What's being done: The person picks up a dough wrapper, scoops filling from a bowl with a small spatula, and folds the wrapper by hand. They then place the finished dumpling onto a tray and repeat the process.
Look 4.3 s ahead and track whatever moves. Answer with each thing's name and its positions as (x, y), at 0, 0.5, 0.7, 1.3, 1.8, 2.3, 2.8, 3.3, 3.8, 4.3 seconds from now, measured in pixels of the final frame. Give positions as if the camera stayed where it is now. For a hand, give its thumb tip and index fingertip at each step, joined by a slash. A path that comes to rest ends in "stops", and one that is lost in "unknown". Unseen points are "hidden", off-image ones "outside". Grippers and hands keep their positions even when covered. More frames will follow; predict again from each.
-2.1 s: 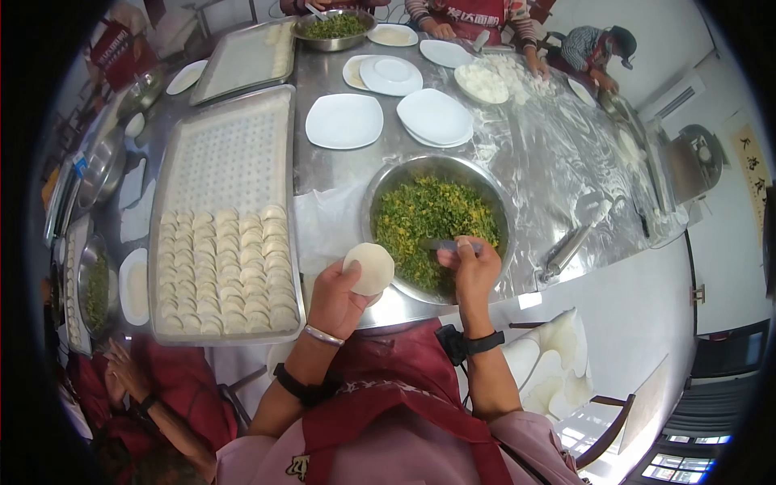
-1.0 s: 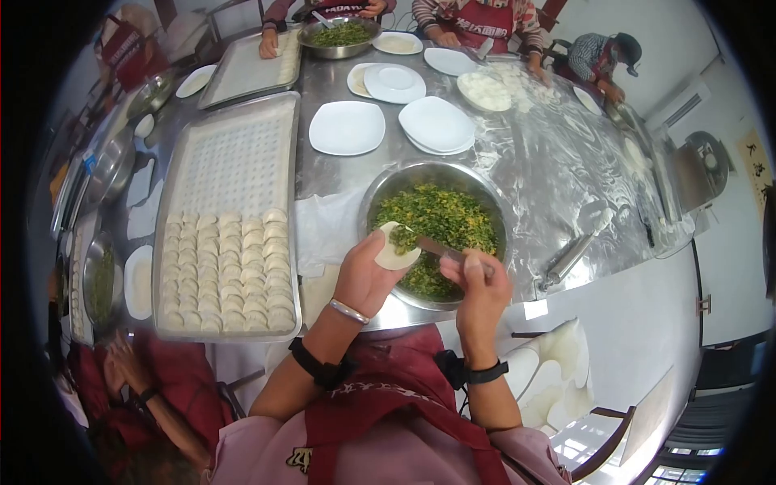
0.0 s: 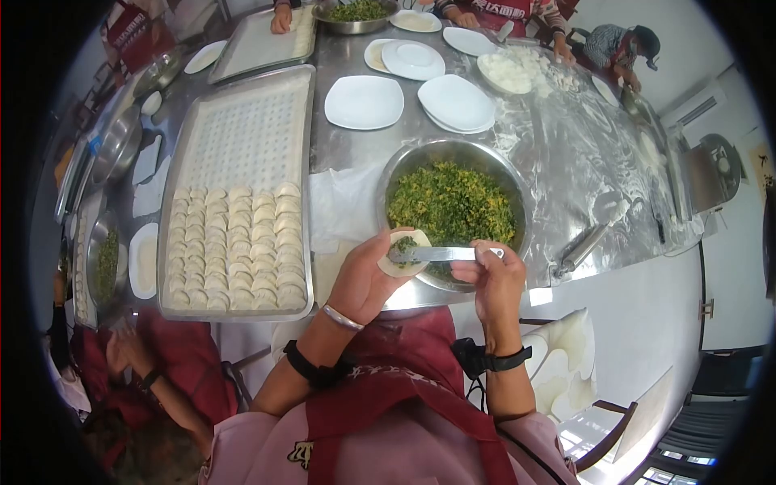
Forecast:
round dough wrapper (dumpling): (404, 252) (413, 262) (418, 262) (413, 265) (408, 266) (402, 271) (399, 278) (393, 288) (388, 267) (379, 258)
small metal spatula: (449, 253) (471, 247) (507, 247) (453, 260) (447, 270) (493, 268) (486, 278) stops
left hand: (379, 229)/(412, 231) (387, 236)/(417, 240) (389, 234)/(419, 238) (394, 242)/(425, 244) (384, 241)/(417, 245) (374, 245)/(409, 248) (376, 258)/(405, 255) (403, 303)/(408, 270) (386, 276)/(393, 249) (372, 270)/(368, 239)
right hand: (483, 245)/(474, 243) (513, 255)/(505, 247) (543, 257)/(537, 250) (494, 259)/(487, 254) (487, 262)/(479, 258) (527, 270)/(524, 265) (480, 294)/(493, 273) (408, 297)/(408, 288) (402, 272)/(406, 245) (394, 274)/(400, 249)

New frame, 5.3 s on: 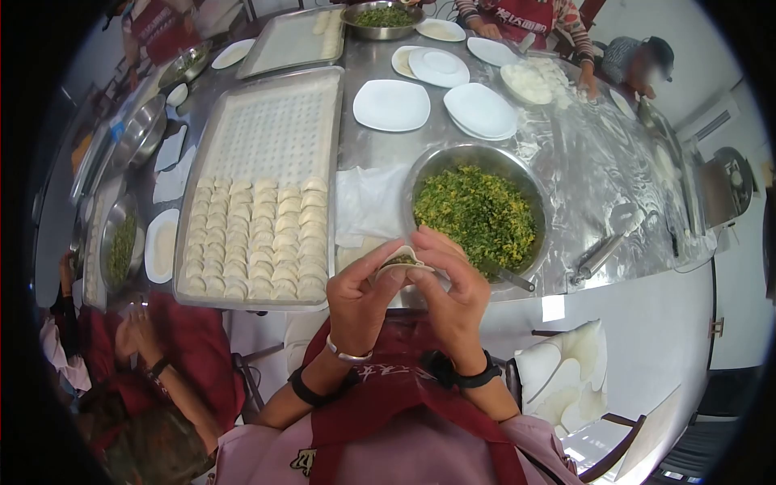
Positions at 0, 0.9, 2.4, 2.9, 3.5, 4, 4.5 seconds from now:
round dough wrapper (dumpling): (403, 261) (397, 270) (382, 269) (378, 272) (381, 286) (378, 285) (377, 294)
left hand: (398, 271)/(399, 245) (390, 279)/(395, 253) (384, 281)/(389, 250) (377, 279)/(383, 251) (381, 298)/(389, 253) (373, 288)/(373, 251) (375, 305)/(377, 263)
right hand: (411, 272)/(414, 256) (403, 280)/(404, 261) (391, 275)/(389, 260) (378, 280)/(374, 263) (376, 292)/(369, 269) (374, 284)/(372, 272) (363, 305)/(357, 289)

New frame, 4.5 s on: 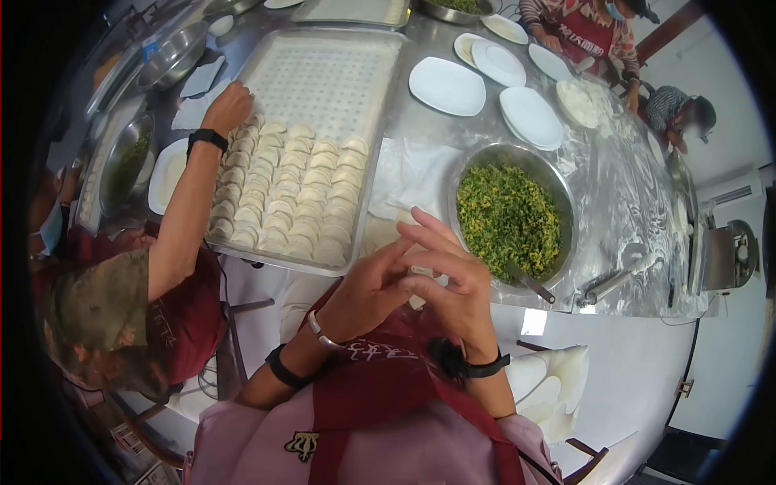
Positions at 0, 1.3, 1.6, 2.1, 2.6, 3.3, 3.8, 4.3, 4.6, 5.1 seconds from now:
round dough wrapper (dumpling): (420, 274) (404, 257) (411, 257) (405, 262) (399, 284) (414, 268) (416, 272) (415, 279) (416, 288) (402, 266)
left hand: (414, 285)/(422, 242) (382, 251)/(408, 231) (393, 265)/(413, 230) (391, 264)/(416, 234) (385, 264)/(418, 254) (414, 277)/(433, 255) (412, 280)/(421, 253) (414, 285)/(426, 269) (411, 283)/(416, 262) (407, 270)/(420, 245)
right hand: (404, 283)/(403, 265) (397, 264)/(403, 220) (412, 264)/(419, 226) (417, 267)/(419, 241) (412, 284)/(407, 271) (418, 280)/(418, 268) (417, 271)/(415, 262) (413, 277)/(411, 269) (402, 285)/(401, 256) (404, 273)/(403, 247)

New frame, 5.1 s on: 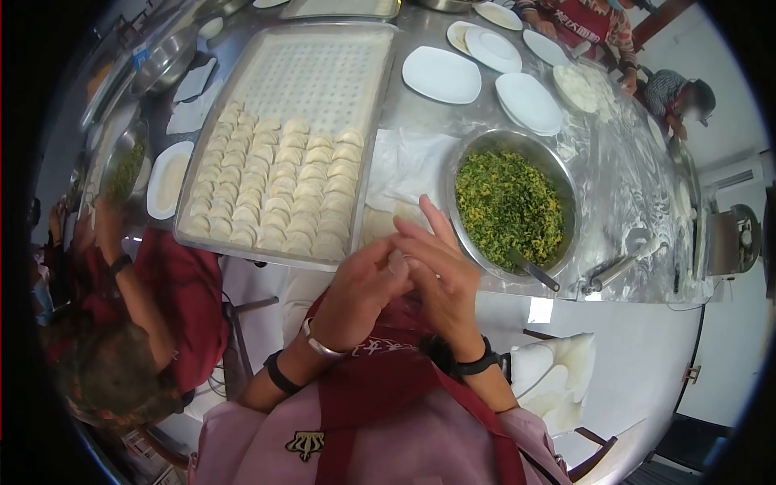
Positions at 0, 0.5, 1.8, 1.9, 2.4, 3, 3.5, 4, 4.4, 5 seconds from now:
round dough wrapper (dumpling): (399, 258) (408, 244) (332, 123) (332, 124) (329, 125) stops
round dough wrapper (dumpling): hidden hidden hidden hidden hidden hidden (447, 282) (431, 279) (430, 279) (440, 234)
small metal spatula: (536, 270) (536, 270) (536, 270) (536, 270) (536, 270) (536, 270) (543, 265) (544, 234) (522, 223) (518, 223)
left hand: (404, 263)/(417, 236) (401, 240)/(418, 221) (326, 125)/(336, 118) (324, 125)/(334, 119) (353, 150)/(360, 137) (419, 236)/(416, 234) (437, 272)/(433, 264) (424, 264)/(438, 257) (423, 265)/(440, 260) (428, 221)/(445, 216)
right hand: (402, 265)/(399, 239) (407, 253)/(418, 212) (457, 278)/(460, 258) (456, 278)/(458, 259) (436, 270)/(438, 252) (528, 312)/(525, 301) (552, 273)/(557, 263) (559, 236)/(559, 231) (538, 221)/(532, 221) (540, 226)/(534, 221)

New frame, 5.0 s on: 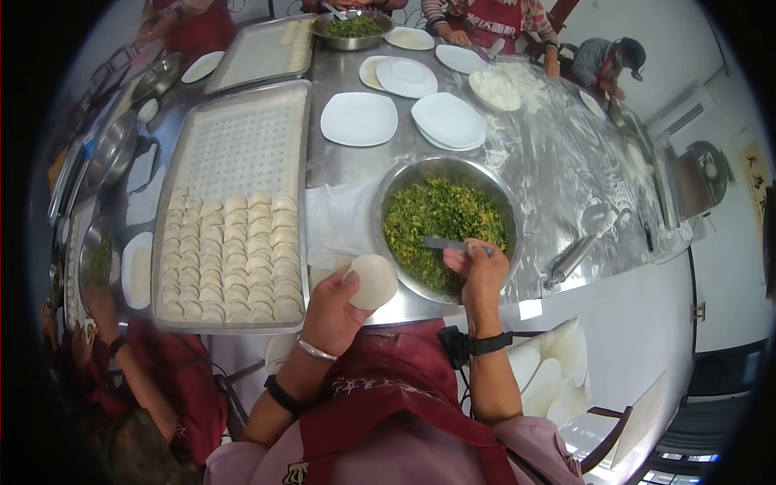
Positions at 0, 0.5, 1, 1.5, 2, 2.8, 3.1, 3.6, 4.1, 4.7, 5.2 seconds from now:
round dough wrapper (dumpling): (371, 281) (389, 243) (405, 238) (395, 264) (387, 283) (392, 286) (396, 287) (406, 297) (402, 299) (385, 272) (382, 274)
small metal spatula: (455, 245) (462, 240) (416, 255) (445, 271) (445, 277) (468, 278) (451, 296) hidden hidden hidden hidden
left hand: (355, 274)/(373, 262) (382, 242)/(391, 224) (382, 215)/(407, 210) (373, 244)/(402, 243) (367, 267)/(391, 261) (367, 265)/(396, 267) (372, 268)/(399, 267) (387, 283)/(412, 272) (410, 304)/(415, 279) (379, 284)/(380, 256) (377, 287)/(376, 260)
right hand: (474, 244)/(468, 240) (488, 245)/(480, 239) (435, 294)/(429, 283) (472, 266)/(462, 262) (474, 268)/(467, 265) (506, 277)/(498, 270) (456, 303)/(457, 297) (419, 315)/(422, 305) (416, 296)/(419, 286) (402, 288)/(408, 263) (391, 288)/(396, 267)

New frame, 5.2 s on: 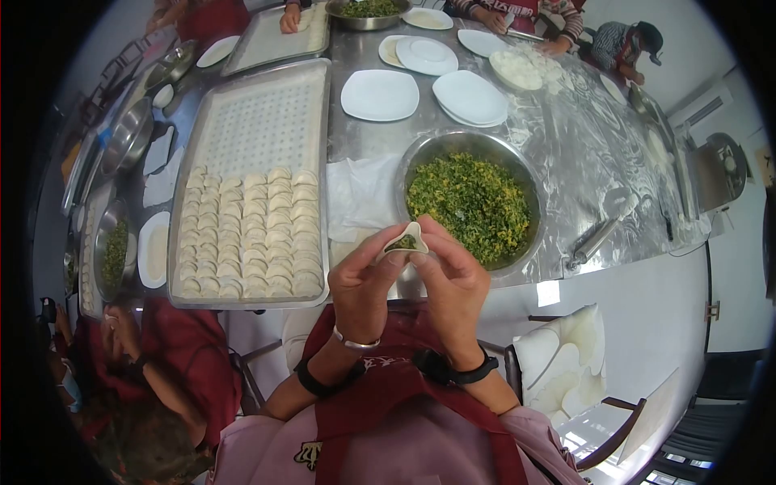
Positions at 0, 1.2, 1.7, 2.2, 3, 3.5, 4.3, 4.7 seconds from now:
round dough wrapper (dumpling): (405, 241) (402, 260) (401, 265) (401, 268) (399, 279) (407, 282) (470, 279) (501, 277)
left hand: (400, 254)/(400, 227) (401, 266)/(408, 244) (402, 273)/(407, 247) (393, 277)/(397, 233) (395, 283)/(410, 257) (391, 287)/(413, 263) (460, 309)/(470, 302) (495, 284)/(501, 260)
right hand: (415, 256)/(420, 235) (411, 268)/(412, 253) (407, 272)/(408, 257) (403, 280)/(401, 242) (406, 284)/(405, 269) (521, 280)/(539, 253) (527, 258)/(540, 247) (530, 237)/(535, 237)

